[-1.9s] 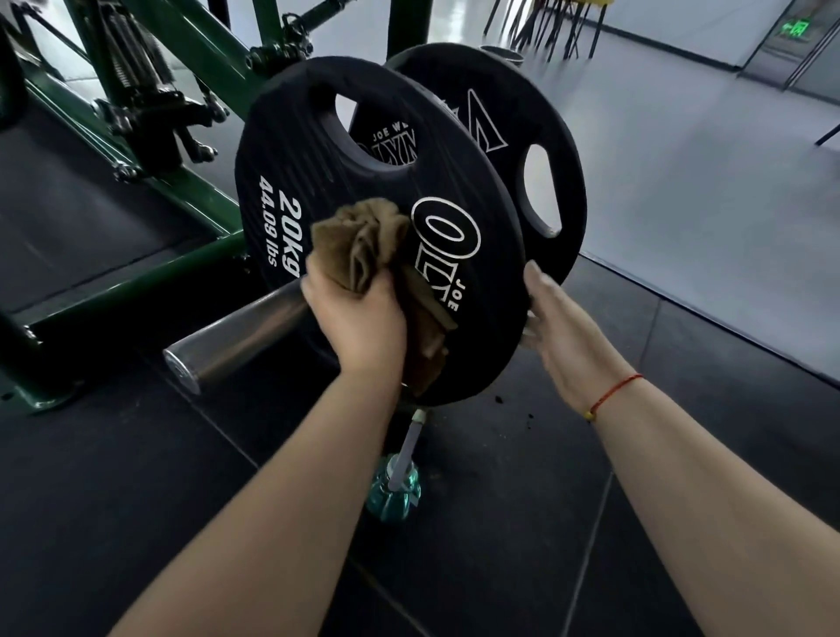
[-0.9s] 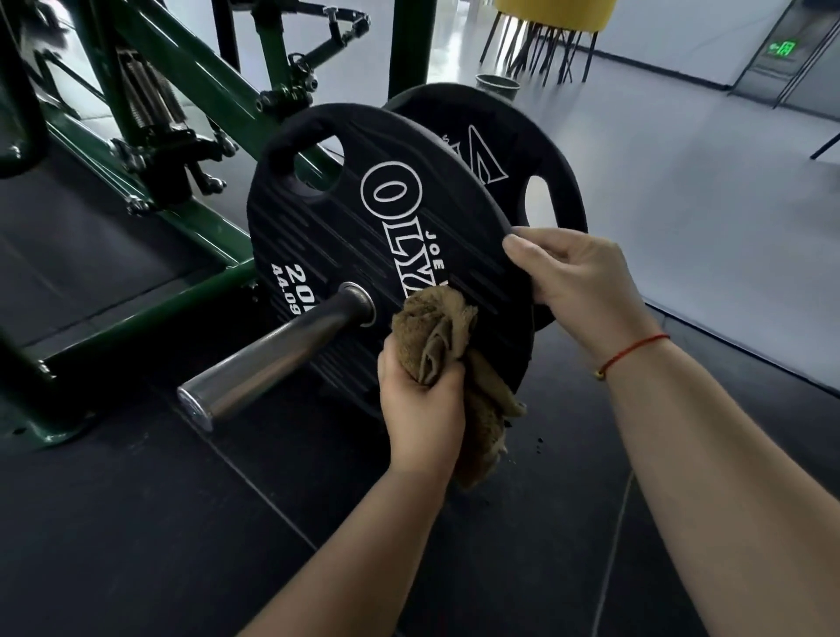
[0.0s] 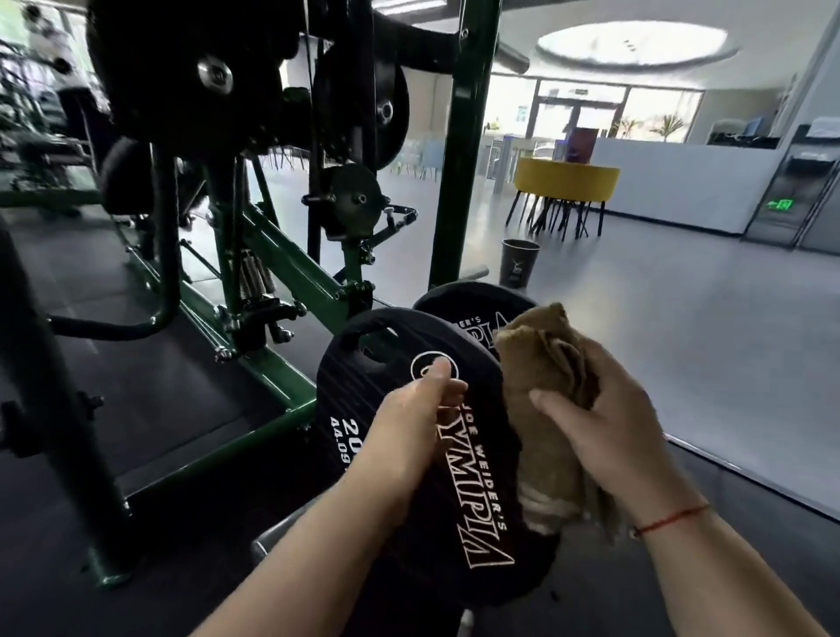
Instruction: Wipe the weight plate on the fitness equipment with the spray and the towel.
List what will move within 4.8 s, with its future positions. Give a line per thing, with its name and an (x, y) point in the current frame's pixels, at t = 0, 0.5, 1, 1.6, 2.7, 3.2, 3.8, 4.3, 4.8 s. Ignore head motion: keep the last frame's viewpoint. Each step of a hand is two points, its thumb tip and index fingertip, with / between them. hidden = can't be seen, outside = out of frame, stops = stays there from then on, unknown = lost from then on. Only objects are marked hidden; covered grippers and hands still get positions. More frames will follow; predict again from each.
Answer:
brown towel: (549, 414) (498, 369) (627, 439) (567, 438) (554, 487) (578, 429) (530, 449) (562, 472) (557, 468)
black 20 kg weight plate: (427, 453) (427, 453) (445, 455) (454, 447) (445, 449) (439, 445) (426, 441) stops
left hand: (444, 356)/(475, 390) (454, 406)/(424, 318) (539, 433)/(526, 344) (514, 417)/(489, 351) (487, 369)/(473, 334) (501, 399)/(461, 329) (425, 335)/(389, 295) (515, 420)/(481, 344) (497, 390)/(454, 324)
right hand: (526, 389)/(540, 335) (486, 364)/(486, 312) (625, 426)/(621, 402) (562, 445)/(559, 380) (558, 529)/(566, 462) (570, 416)/(589, 358) (542, 499)/(547, 430) (555, 447)/(566, 400) (554, 470)/(563, 396)

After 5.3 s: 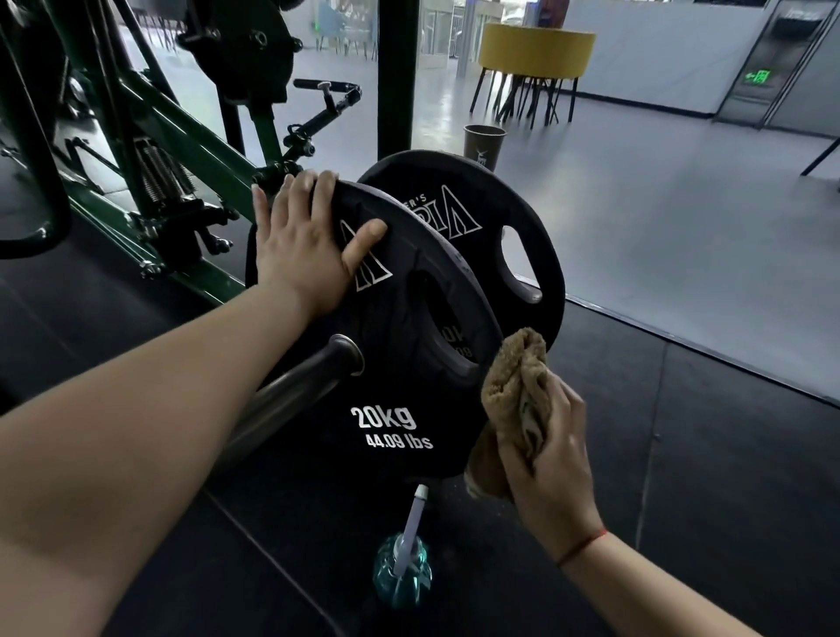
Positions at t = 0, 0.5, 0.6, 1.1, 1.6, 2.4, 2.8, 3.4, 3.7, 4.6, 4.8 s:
brown towel: (512, 407) (385, 365) (401, 362) (400, 424) (439, 420) (482, 391) (481, 391) (479, 418) (431, 397) (329, 390) (302, 392)
teal spray bottle: (403, 562) (403, 562) (403, 562) (403, 562) (403, 562) (403, 562) (408, 567) (345, 593) (278, 597) outside outside
left hand: (376, 218)/(324, 173) (307, 365)/(282, 326) (282, 382)/(273, 338) (189, 471)/(201, 415) (221, 498)/(204, 410) (420, 587)/(422, 471) (439, 567)/(435, 500) (371, 548)/(367, 511) (306, 506)/(304, 508) (202, 522)/(173, 547) (179, 514)/(140, 552)
right hand: (502, 432)/(535, 366) (416, 383)/(361, 321) (395, 374)/(362, 316) (371, 439)/(354, 422) (415, 468)/(405, 467) (441, 400)/(424, 385) (442, 394)/(425, 388) (427, 430)/(416, 421) (428, 424)/(379, 381) (307, 365)/(318, 316) (275, 367)/(304, 324)

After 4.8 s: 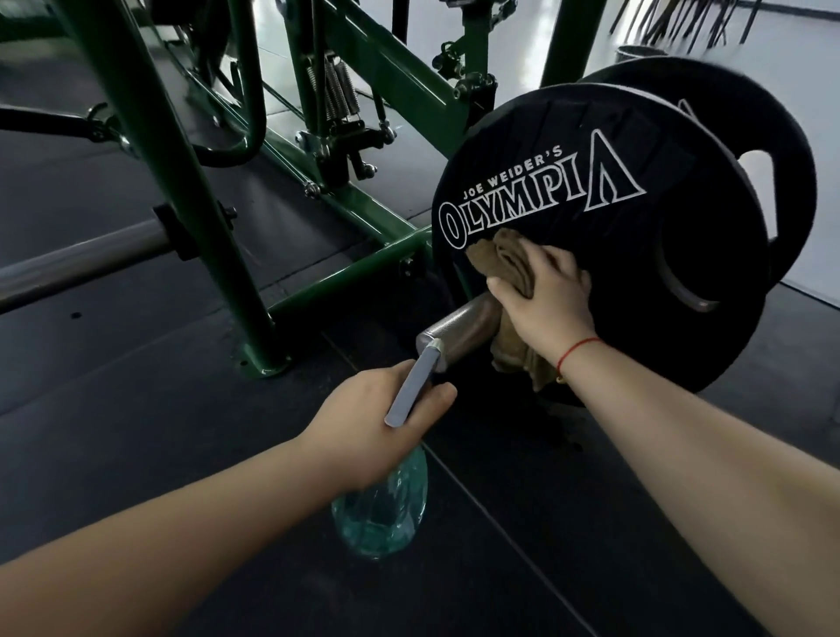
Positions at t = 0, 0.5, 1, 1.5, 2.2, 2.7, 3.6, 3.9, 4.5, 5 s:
brown towel: (512, 305) (498, 319) (485, 307) (478, 305) (459, 321) (523, 306) (501, 362) (461, 392) (490, 370) (477, 383)
teal spray bottle: (385, 479) (384, 464) (366, 475) (378, 454) (381, 457) (366, 457) (353, 464) (339, 461) (340, 461) (355, 470)
left hand: (452, 384)/(422, 408) (427, 400)/(405, 409) (407, 413)/(388, 419) (406, 382)/(392, 398) (420, 383)/(435, 301) (419, 376)/(448, 331) (407, 385)/(443, 322) (409, 382)/(442, 319) (405, 387)/(443, 320) (420, 380)/(443, 312)
right hand: (496, 277)/(517, 240) (452, 288)/(467, 265) (442, 326)/(462, 326) (465, 278)/(478, 287) (442, 329)/(469, 294) (517, 283)/(557, 268) (537, 317)/(504, 307) (504, 327)/(463, 323) (530, 299)/(490, 305) (497, 305)/(487, 338)

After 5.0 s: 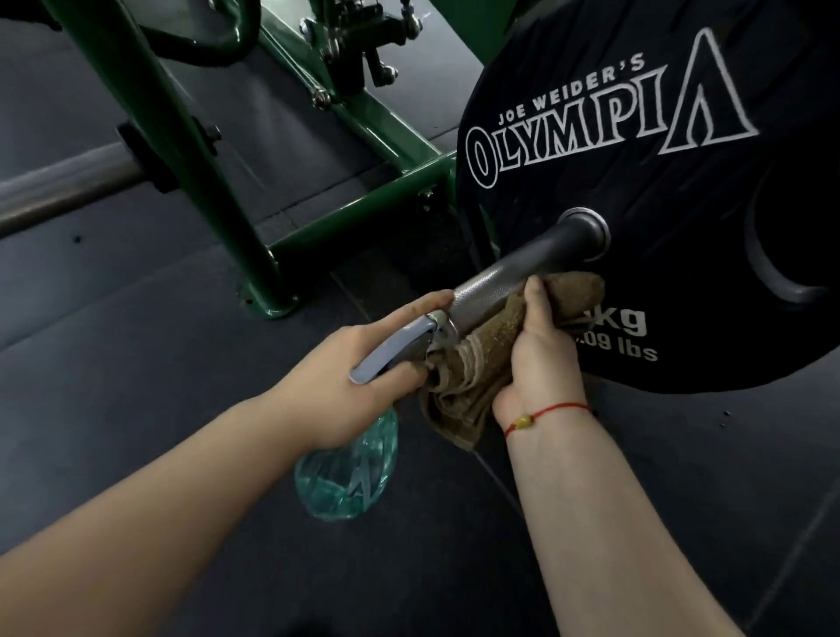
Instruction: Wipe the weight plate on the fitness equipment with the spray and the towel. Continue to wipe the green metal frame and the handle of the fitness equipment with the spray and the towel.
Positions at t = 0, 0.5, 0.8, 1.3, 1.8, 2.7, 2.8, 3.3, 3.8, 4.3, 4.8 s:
brown towel: (492, 357) (571, 449) outside hidden hidden hidden hidden hidden hidden hidden hidden
teal spray bottle: (352, 447) (424, 387) hidden hidden hidden hidden hidden hidden hidden hidden hidden
left hand: (423, 366)/(457, 287) (452, 261)/(481, 223) unknown
right hand: (525, 272)/(508, 303) (535, 360)/(555, 354) (743, 123)/(759, 35) unknown

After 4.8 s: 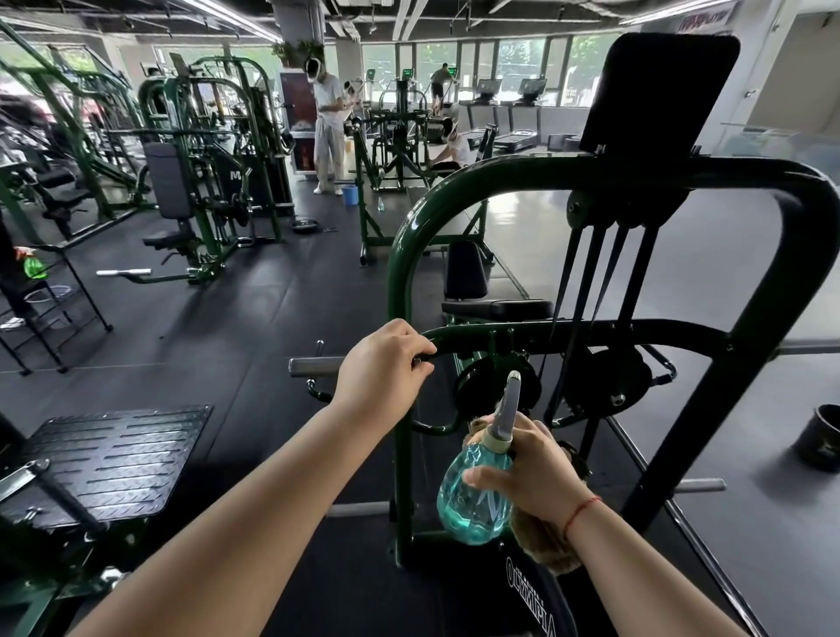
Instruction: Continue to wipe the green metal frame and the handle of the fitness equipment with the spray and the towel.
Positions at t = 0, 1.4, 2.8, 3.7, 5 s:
brown towel: (538, 519) (299, 453) (342, 351) (346, 356) (322, 357)
teal spray bottle: (478, 483) (273, 434) (277, 349) (243, 360) (229, 375)
left hand: (426, 355)/(431, 343) (276, 456)/(288, 380) (290, 329)/(293, 340) (265, 346)/(286, 334) (260, 358)/(265, 357)
right hand: (461, 471)/(471, 448) (253, 394)/(281, 402) (308, 366)/(336, 339) (331, 374)/(342, 342) (304, 355)/(313, 342)

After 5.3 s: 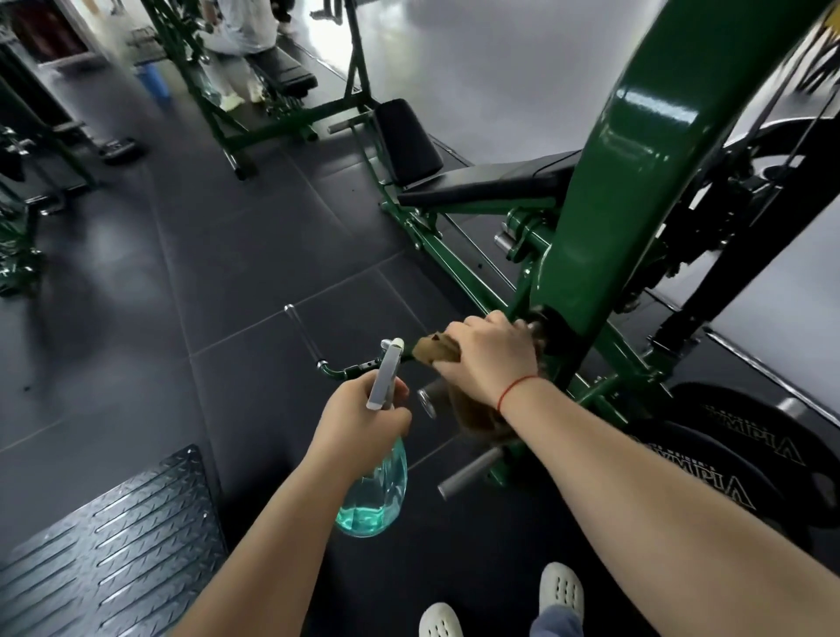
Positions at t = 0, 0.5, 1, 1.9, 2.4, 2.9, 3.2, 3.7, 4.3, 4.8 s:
brown towel: (470, 384) (490, 363) (462, 375) (479, 411) (499, 389) (449, 421) (454, 407) (542, 310) outside outside
teal spray bottle: (371, 473) (344, 487) (360, 471) (398, 476) (389, 473) (370, 479) (353, 450) (386, 381) (559, 264) (789, 141)
left hand: (395, 419)/(405, 402) (372, 433)/(384, 413) (393, 421)/(403, 401) (438, 421)/(437, 418) (427, 418)/(442, 412) (416, 426)/(420, 428) (421, 396)/(428, 385) (453, 315)/(455, 331) (684, 179)/(655, 173) outside/(839, 0)
right hand: (436, 358)/(448, 343) (444, 344)/(465, 340) (428, 395)/(431, 368) (480, 397)/(501, 372) (541, 350)/(511, 342) (493, 379)/(472, 378) (489, 380)/(472, 385) (565, 264)/(562, 262) outside outside

